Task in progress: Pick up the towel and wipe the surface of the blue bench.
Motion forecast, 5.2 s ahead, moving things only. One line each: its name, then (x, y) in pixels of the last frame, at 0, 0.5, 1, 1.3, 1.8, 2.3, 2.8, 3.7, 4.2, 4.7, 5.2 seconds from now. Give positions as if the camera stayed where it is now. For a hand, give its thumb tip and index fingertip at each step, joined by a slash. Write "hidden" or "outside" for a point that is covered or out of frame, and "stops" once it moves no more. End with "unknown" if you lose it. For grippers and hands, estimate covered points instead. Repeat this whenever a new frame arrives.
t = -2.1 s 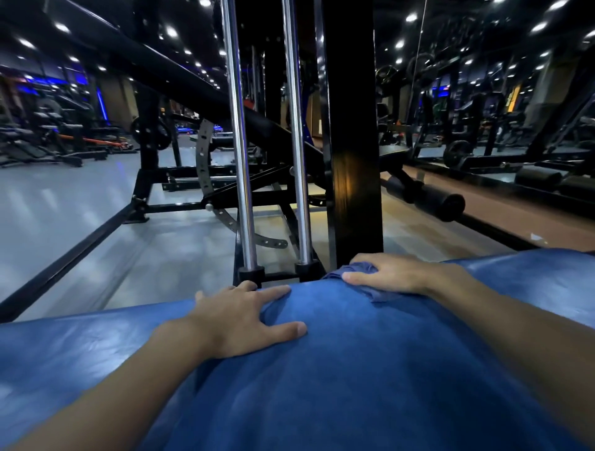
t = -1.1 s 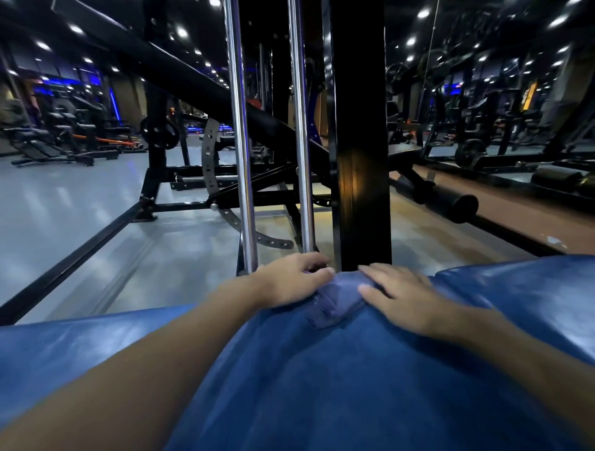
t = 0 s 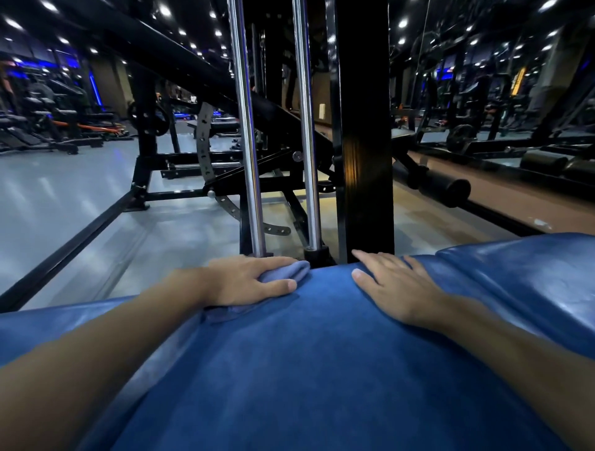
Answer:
purple-blue towel: (265, 286) (264, 289) (256, 283) (234, 291) (203, 293) (129, 304) (40, 320) (27, 316) outside outside outside
left hand: (296, 281)/(303, 259) (295, 277)/(305, 259) (285, 277)/(292, 262) (262, 282)/(274, 267) (235, 286)/(249, 271) (151, 307)/(180, 279) (68, 319)/(110, 288) (37, 320)/(80, 293) outside/(37, 301) outside outside
right hand: (357, 268)/(352, 247) (333, 281)/(328, 260) (333, 279)/(327, 259) (334, 281)/(328, 261) (250, 294)/(255, 270) (188, 300)/(207, 272) (180, 305)/(201, 278) (98, 325)/(130, 290) outside/(61, 299) outside/(54, 300) outside

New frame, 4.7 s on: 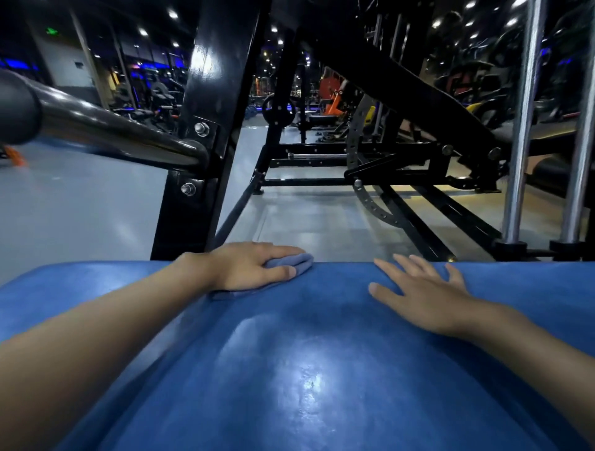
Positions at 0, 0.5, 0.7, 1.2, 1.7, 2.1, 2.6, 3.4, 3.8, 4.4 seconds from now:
purple-blue towel: (274, 272) (243, 268) (223, 267) (180, 264) (122, 264) (50, 266) outside outside outside outside
left hand: (299, 269)/(311, 251) (261, 270)/(276, 252) (243, 272)/(256, 258) (197, 263)/(210, 254) (138, 256)/(157, 248) (59, 258)/(90, 247) (21, 282)/(47, 263) outside outside outside
right hand: (369, 285)/(374, 257) (315, 281)/(329, 255) (279, 284)/(293, 259) (227, 284)/(247, 262) (131, 292)/(167, 268) (51, 305)/(99, 286) outside/(36, 294) outside outside unknown

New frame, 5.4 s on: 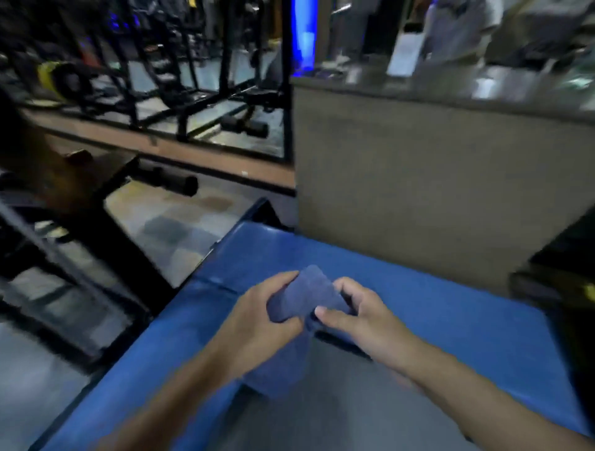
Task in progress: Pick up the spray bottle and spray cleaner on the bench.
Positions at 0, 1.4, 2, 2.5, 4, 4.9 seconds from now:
purple-blue towel: (293, 321) (560, 95) (503, 279) (447, 317) (349, 300) (274, 289)
teal spray bottle: hidden outside outside (517, 395) (402, 356) (332, 319)
left hand: (296, 321)/(310, 286) (567, 89)/(568, 75) (502, 279)/(509, 257) (461, 332)/(463, 313) (359, 309)/(360, 290) (284, 298)/(280, 284)
right hand: (313, 310)/(324, 310) outside outside (520, 367)/(522, 365) (399, 324)/(402, 329) (325, 293)/(321, 284)

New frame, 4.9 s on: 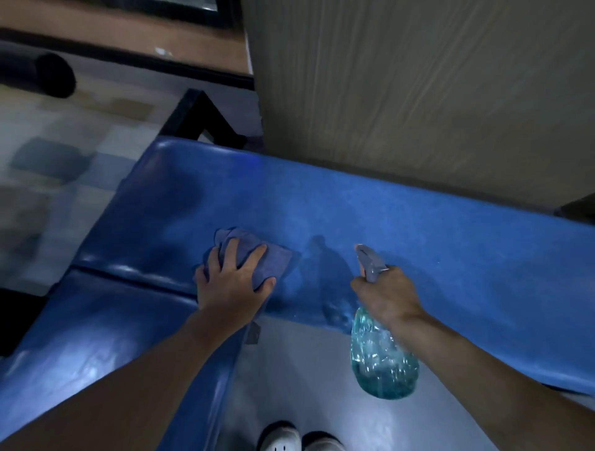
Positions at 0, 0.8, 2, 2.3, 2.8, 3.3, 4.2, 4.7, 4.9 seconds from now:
purple-blue towel: (249, 265) (147, 329) outside outside outside outside hidden hidden hidden
teal spray bottle: (381, 335) (260, 276) outside outside outside outside hidden hidden hidden
left hand: (270, 283)/(259, 252) (176, 325)/(145, 303) outside outside outside outside unknown
right hand: (357, 277)/(345, 257) (221, 244)/(229, 243) outside outside outside outside unknown

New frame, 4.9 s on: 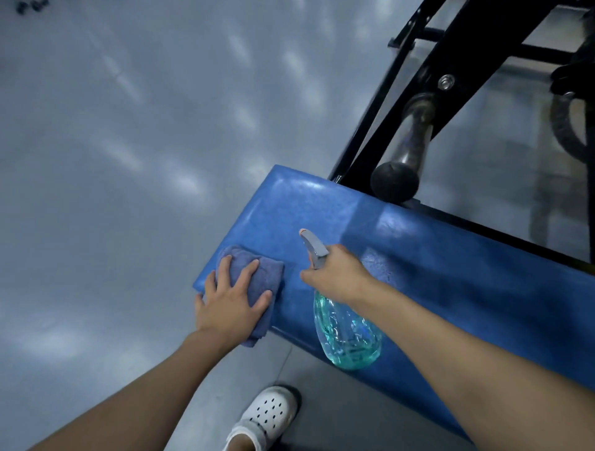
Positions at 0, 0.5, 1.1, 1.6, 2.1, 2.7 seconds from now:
purple-blue towel: (251, 286) (258, 289) outside hidden hidden hidden
teal spray bottle: (342, 313) (341, 320) outside hidden hidden hidden
left hand: (267, 290)/(254, 260) (264, 279)/(262, 260) outside unknown
right hand: (307, 273)/(315, 272) (311, 273)/(319, 272) outside unknown

